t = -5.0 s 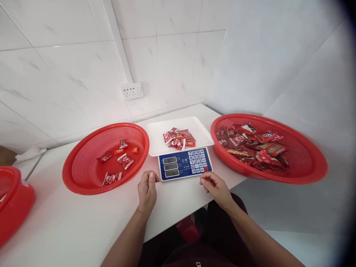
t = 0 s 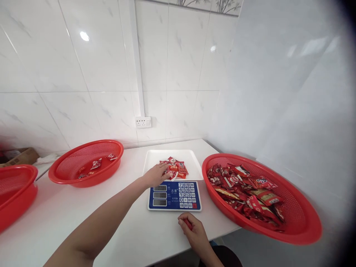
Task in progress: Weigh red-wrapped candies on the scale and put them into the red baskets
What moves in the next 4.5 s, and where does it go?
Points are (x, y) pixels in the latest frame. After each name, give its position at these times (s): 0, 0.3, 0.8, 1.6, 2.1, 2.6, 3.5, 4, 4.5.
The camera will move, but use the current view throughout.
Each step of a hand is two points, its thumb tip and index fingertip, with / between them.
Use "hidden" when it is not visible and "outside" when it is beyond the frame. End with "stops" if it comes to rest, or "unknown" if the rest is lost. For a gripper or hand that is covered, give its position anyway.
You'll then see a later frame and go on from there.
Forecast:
red plastic basket: (15, 194) (15, 194) (15, 194) (15, 194) (15, 194) (15, 194) (15, 194) (30, 208) (42, 219)
small red candy with gold print: (188, 223) (188, 223) (188, 224) (187, 224) (187, 223) (187, 223) (164, 227) (165, 230) (165, 230)
left hand: (172, 173)/(170, 167) (172, 172)/(172, 167) (173, 171)/(170, 159) (182, 169)/(177, 160) (183, 171)/(176, 160) (181, 169)/(174, 158) (156, 213)/(159, 213) unknown
right hand: (179, 218)/(178, 222) (179, 219)/(178, 222) (179, 219)/(178, 223) (178, 219)/(178, 223) (179, 219)/(178, 222) (178, 219)/(177, 223) (163, 228)/(162, 206) (164, 234)/(156, 226) (163, 234)/(157, 227)

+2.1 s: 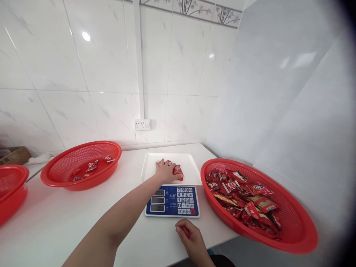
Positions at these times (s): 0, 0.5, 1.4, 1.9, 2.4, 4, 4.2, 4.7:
red plastic basket: (11, 191) (11, 191) (11, 191) (22, 210) (31, 227) (92, 195) (97, 193) (92, 193)
small red candy with gold print: (185, 231) (185, 231) (162, 234) (162, 237) stops
left hand: (182, 175)/(175, 164) (180, 173)/(173, 162) (154, 219)/(157, 220) unknown
right hand: (177, 226)/(176, 229) (177, 226)/(175, 230) (161, 236)/(161, 212) (161, 242)/(154, 233) stops

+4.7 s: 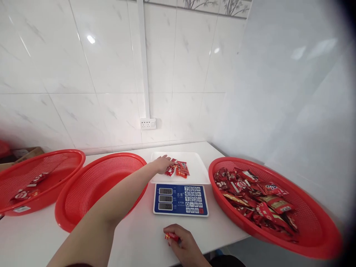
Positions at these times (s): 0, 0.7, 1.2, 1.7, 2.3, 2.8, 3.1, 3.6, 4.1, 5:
small red candy with gold print: (172, 237) (171, 237) (171, 236) (172, 236) (182, 215) hidden hidden hidden (100, 208) (100, 208)
red and white candy packet: (169, 161) (130, 169) (128, 178) stops
red and white candy packet: (169, 171) (169, 171) (170, 173) (113, 188) stops
small orange-red candy: hidden (176, 167) (176, 167) (176, 167) (164, 167) (128, 186) stops
red snack packet with white lettering: (182, 166) (182, 166) (182, 166) (182, 166) (182, 166) (180, 165) (181, 165) (182, 164) (183, 163) (101, 187)
dark red snack packet: hidden (175, 161) (175, 161) (175, 161) (175, 161) (175, 161) (175, 161) (175, 161) (175, 161) (165, 158)
small orange-red candy: (181, 174) (181, 174) (181, 174) (181, 174) (181, 174) (179, 171) (175, 170) (169, 166) hidden hidden
left hand: (168, 169)/(174, 164) (138, 159)/(137, 160) (166, 176)/(175, 173) (153, 174)/(154, 169) (165, 170)/(166, 167) (135, 221)/(141, 202) (131, 212)/(139, 198) (139, 202)/(143, 191) stops
right hand: (170, 239)/(163, 233) (172, 239)/(164, 233) (172, 239)/(164, 233) (172, 239)/(164, 233) (183, 213)/(177, 213) (178, 171)/(176, 172) (174, 169)/(171, 168) (168, 170)/(168, 166) (185, 167)/(186, 162) (169, 159)/(169, 161)

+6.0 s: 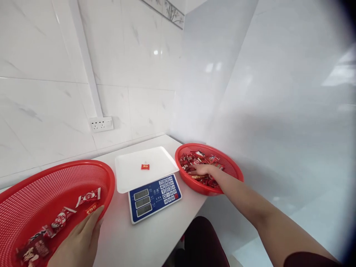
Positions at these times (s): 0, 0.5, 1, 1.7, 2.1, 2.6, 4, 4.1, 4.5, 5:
red and gold snack packet: hidden (199, 169) (198, 161) (158, 166) (155, 165) (144, 163) (149, 162) stops
small dark red candy packet: hidden hidden (200, 154) (162, 153) (159, 164) (147, 163) (146, 172) stops
right hand: (190, 171)/(189, 167) (194, 165)/(192, 163) (195, 155)/(193, 154) (162, 157)/(156, 152) (156, 171)/(157, 166) (148, 170)/(140, 155) (190, 171)/(187, 163) (190, 175)/(188, 166) (191, 171)/(188, 166) (188, 172)/(185, 167)

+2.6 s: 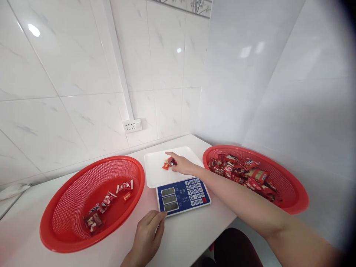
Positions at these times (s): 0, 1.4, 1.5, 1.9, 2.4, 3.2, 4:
small dark red candy packet: (173, 162) (171, 170) stops
right hand: (174, 168)/(166, 153) (220, 174)/(217, 165) (221, 178)/(217, 169) (222, 174)/(217, 168) (218, 174)/(214, 168) unknown

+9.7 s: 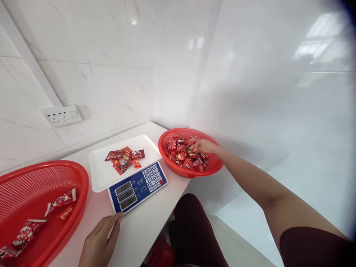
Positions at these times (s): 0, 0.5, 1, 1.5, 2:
small red candy with gold print: hidden hidden (198, 148) (186, 147) (127, 160)
right hand: (194, 153)/(193, 150) (200, 155)/(198, 152) (201, 155)/(195, 151) (184, 146)/(182, 143) (134, 153)/(132, 144)

